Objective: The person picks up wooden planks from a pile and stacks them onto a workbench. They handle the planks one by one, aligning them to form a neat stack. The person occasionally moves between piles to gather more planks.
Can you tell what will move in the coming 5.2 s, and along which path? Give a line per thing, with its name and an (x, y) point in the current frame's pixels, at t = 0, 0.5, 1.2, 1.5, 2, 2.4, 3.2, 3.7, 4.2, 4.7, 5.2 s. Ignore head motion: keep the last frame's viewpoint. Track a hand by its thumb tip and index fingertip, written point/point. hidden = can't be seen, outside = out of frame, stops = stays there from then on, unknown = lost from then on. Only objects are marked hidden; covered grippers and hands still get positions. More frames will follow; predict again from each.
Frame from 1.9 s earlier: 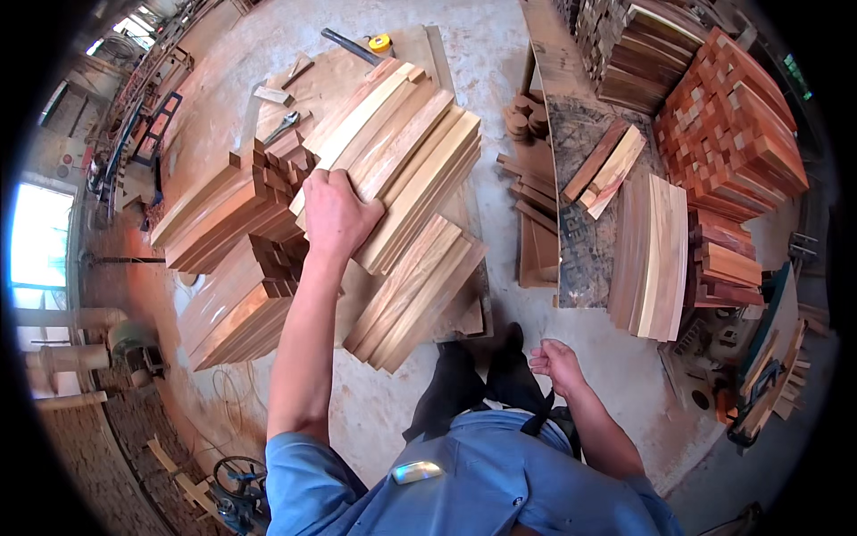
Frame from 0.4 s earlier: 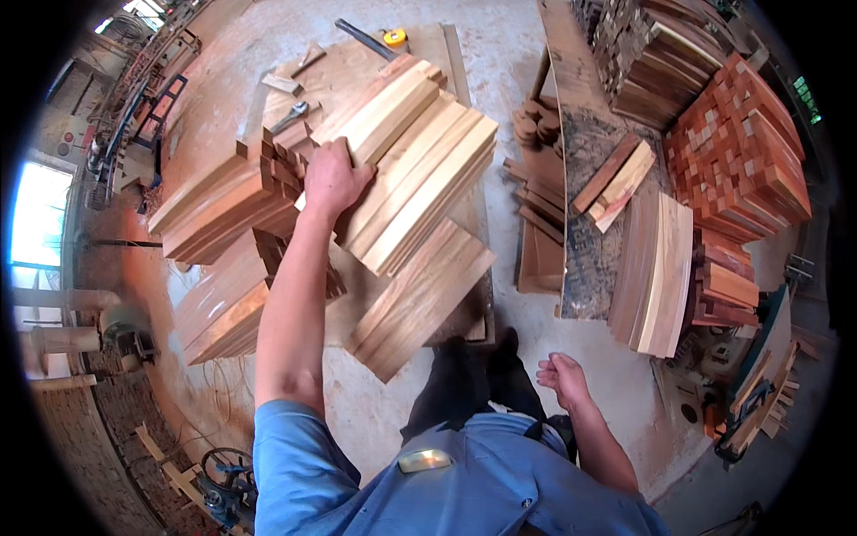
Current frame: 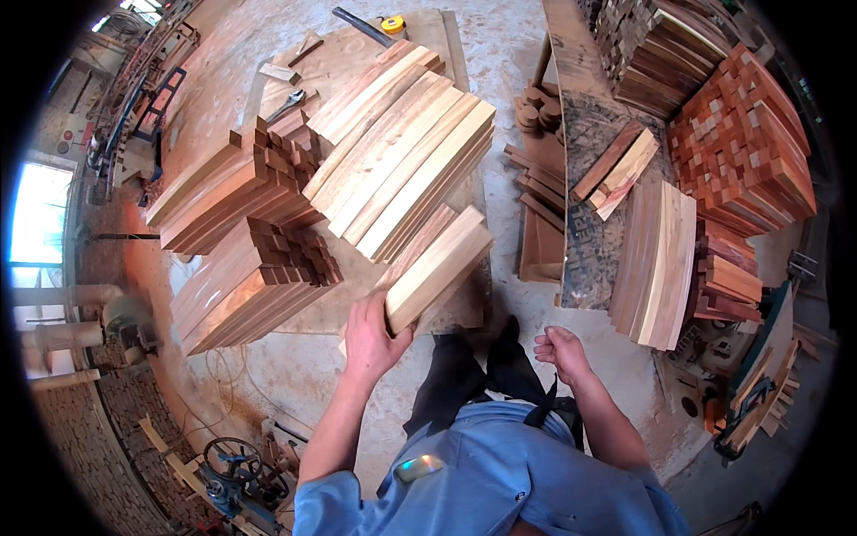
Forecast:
pair of light tan planks: (426, 174) (426, 174) (422, 175) (419, 175) (428, 253) (419, 304) (426, 306) (434, 295) stops
left hand: (405, 325)/(385, 289) (400, 312)/(378, 282) (388, 261)/(346, 235) (381, 257)/(350, 236) (381, 340)/(357, 313) (379, 378)/(360, 360) (357, 343)/(347, 327) (346, 337)/(317, 325) (361, 244)/(329, 237) (373, 213)/(320, 189) (406, 166)/(381, 114)
right hand: (550, 328)/(542, 333) (548, 331)/(541, 335) (482, 126)/(492, 105) (463, 105)/(474, 94) (500, 171)/(506, 154) (467, 244)/(474, 224) (472, 213)/(469, 203) (485, 199)/(483, 184) (468, 111)/(478, 92) (455, 76)/(468, 72) (519, 152)/(516, 147)

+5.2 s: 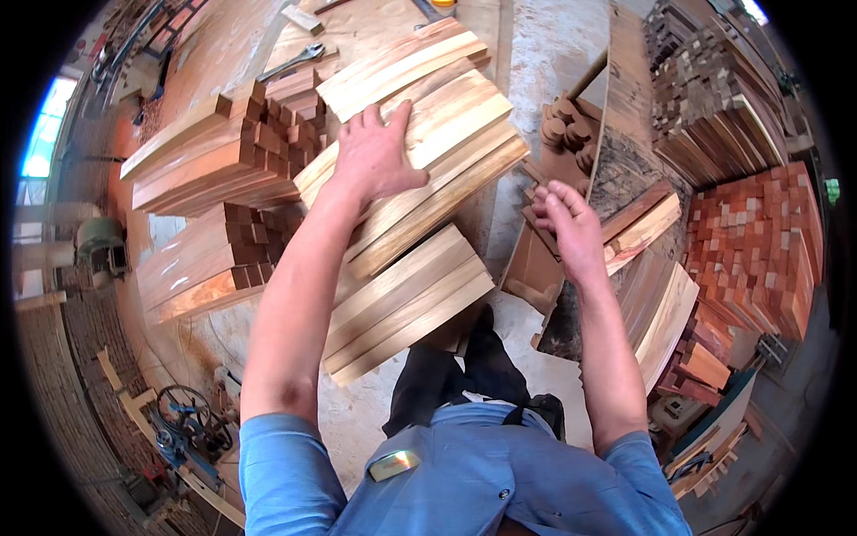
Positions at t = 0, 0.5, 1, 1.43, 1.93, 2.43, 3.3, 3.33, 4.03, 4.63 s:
bunch of pale knotty planks: (408, 139) (426, 266) (404, 304) (398, 302) (405, 306) (405, 306) (405, 306) (405, 306) hidden hidden
bunch of yellowish streaked planks: hidden (431, 184) (431, 184) (431, 184) (417, 186) (422, 181) (413, 186) (411, 184) (379, 308) (384, 301)
single cream plank: hidden hidden (410, 155) (410, 155) (409, 155) (410, 158) (400, 160) (397, 159) (361, 284) (356, 280)
left hand: (418, 173)/(404, 102) (409, 321)/(399, 239) (403, 345)/(390, 288) (412, 350)/(382, 288) (362, 248)/(354, 227) (360, 245)/(351, 220) (349, 235)/(338, 215) (343, 238)/(333, 216) (308, 364)/(300, 340) (307, 362)/(292, 342)
right hand: (548, 195)/(544, 183) (576, 237)/(571, 223) (516, 269)/(518, 250) (503, 248)/(512, 222) (484, 134)/(504, 111) (475, 111)/(498, 105) (476, 104)/(501, 111) (475, 102)/(501, 110) (427, 239)/(462, 218) (439, 203)/(457, 175)

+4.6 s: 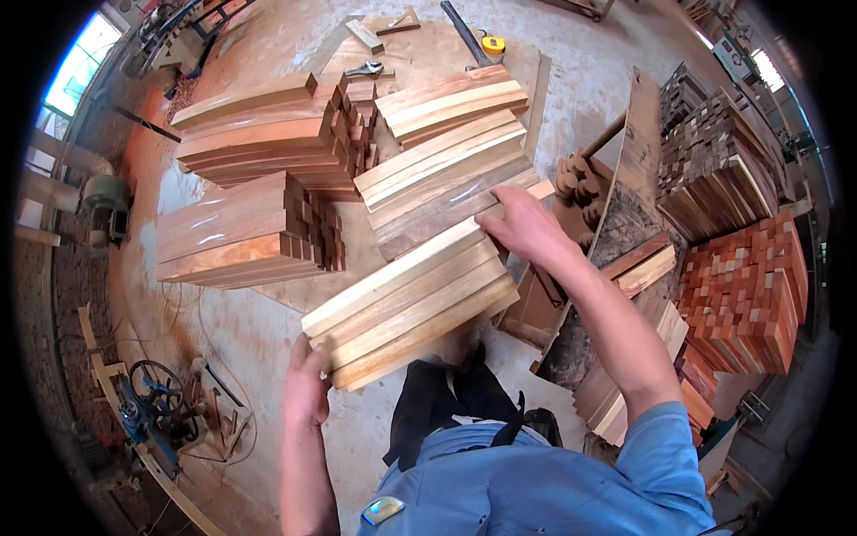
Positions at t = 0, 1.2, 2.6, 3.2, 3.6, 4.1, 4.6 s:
bunch of yellowish streaked planks: (410, 303) (441, 302) stops
single cream plank: (392, 275) (428, 330) (438, 339) stops
pair of beige planks: (438, 153) (438, 153) (438, 153) (446, 149) (434, 254) (428, 285) (415, 296)
left hand: (322, 349)/(307, 330) (428, 346)/(435, 308) (421, 289)/(411, 273) (444, 177)/(424, 147) (405, 297)/(379, 246) (402, 324)/(381, 266) (384, 208)/(358, 179)
right hand: (478, 220)/(494, 200) (471, 162)/(475, 141) (429, 339)/(409, 354) (475, 358)/(458, 362) (509, 349)/(494, 352) (521, 348)/(507, 351) (554, 314)/(542, 311)

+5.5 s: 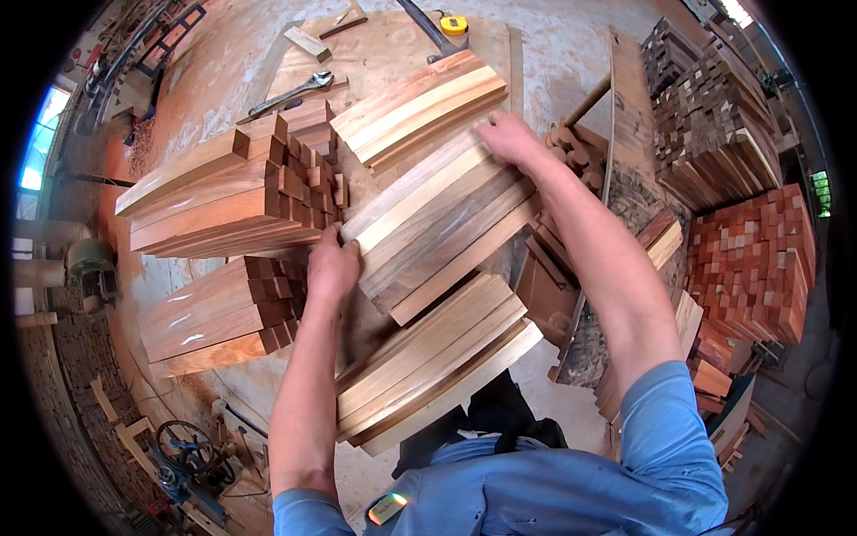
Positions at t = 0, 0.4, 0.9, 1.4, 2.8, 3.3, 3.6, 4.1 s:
grey and cream plank pair: (418, 188) (417, 181) (468, 373) (442, 399) (469, 388) stops
reddish-brown and pale plank bunch: (660, 239) (660, 239) (660, 239) (660, 239) (660, 239) (660, 239) (660, 239) (647, 251)
left hand: (351, 242)/(336, 223) (347, 246)/(323, 227) (387, 466)/(343, 426) (384, 462)/(333, 438) (439, 279)/(429, 209) (425, 269)/(420, 197) (429, 266)/(416, 193) (449, 265)/(432, 193)
right hand: (475, 125)/(492, 128) (485, 102)/(495, 112) (579, 294)/(570, 263) (536, 341)/(536, 309) (518, 229)/(534, 187) (502, 227)/(522, 189) (575, 254)/(607, 236) (611, 252)/(638, 264)

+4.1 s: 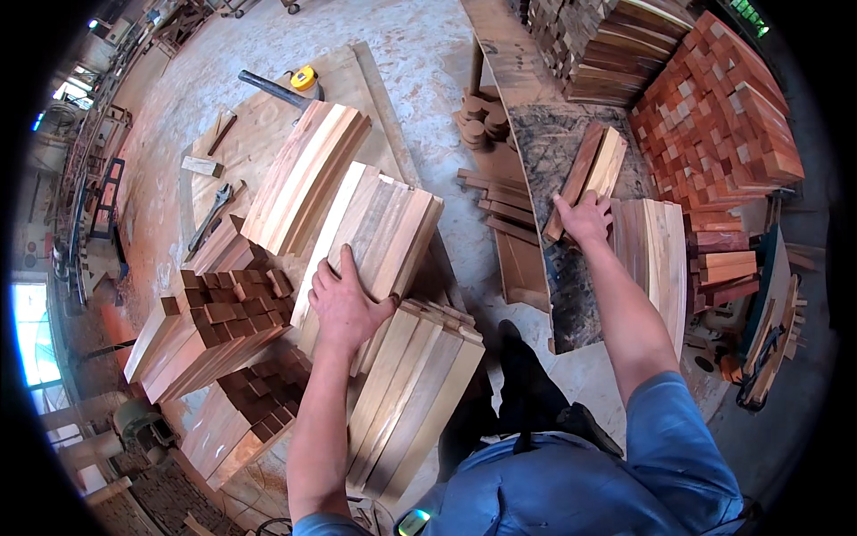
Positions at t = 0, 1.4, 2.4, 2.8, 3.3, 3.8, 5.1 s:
bunch of grey-brown planks: (378, 261) (346, 197) (560, 210) (560, 191) (567, 200) stops
reddish-brown and pale plank bunch: (588, 180) (593, 226) (700, 288) (678, 260) (670, 258) stops
left hand: (389, 303)/(341, 249) (353, 243)/(299, 173) (579, 231)/(550, 184) (579, 220)/(553, 171) (474, 182)/(446, 140) (439, 240)/(407, 185) (393, 232)/(354, 191)
right hand: (555, 199)/(592, 193) (567, 247)/(596, 234) (678, 352)/(700, 314) (659, 340)/(688, 298) (656, 327)/(684, 288) stops

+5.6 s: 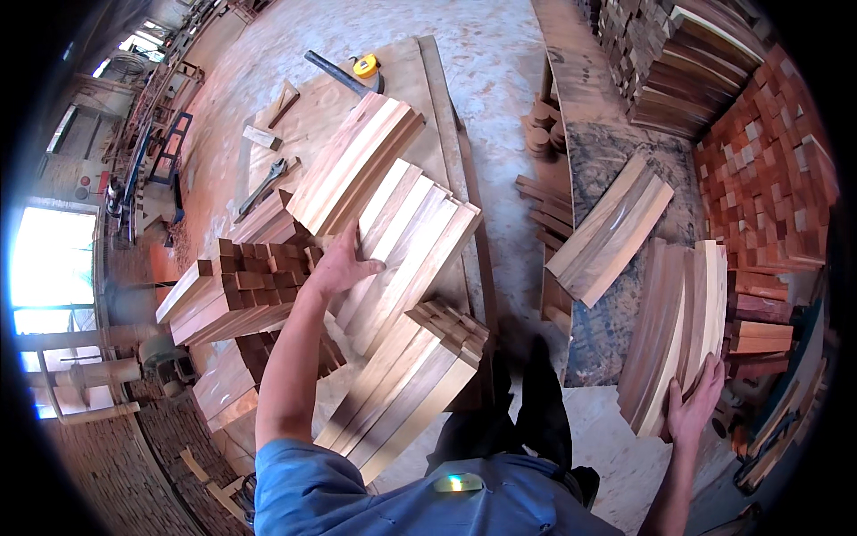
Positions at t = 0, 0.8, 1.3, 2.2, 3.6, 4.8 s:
pair of whitish planks: (382, 221) (382, 221) (381, 236) (373, 238) (372, 233) (597, 165)
left hand: (386, 267)/(355, 216) (414, 213)/(416, 169) (433, 205)/(445, 190) (430, 204)/(433, 198) (372, 270)/(358, 215) (537, 175)/(525, 108)

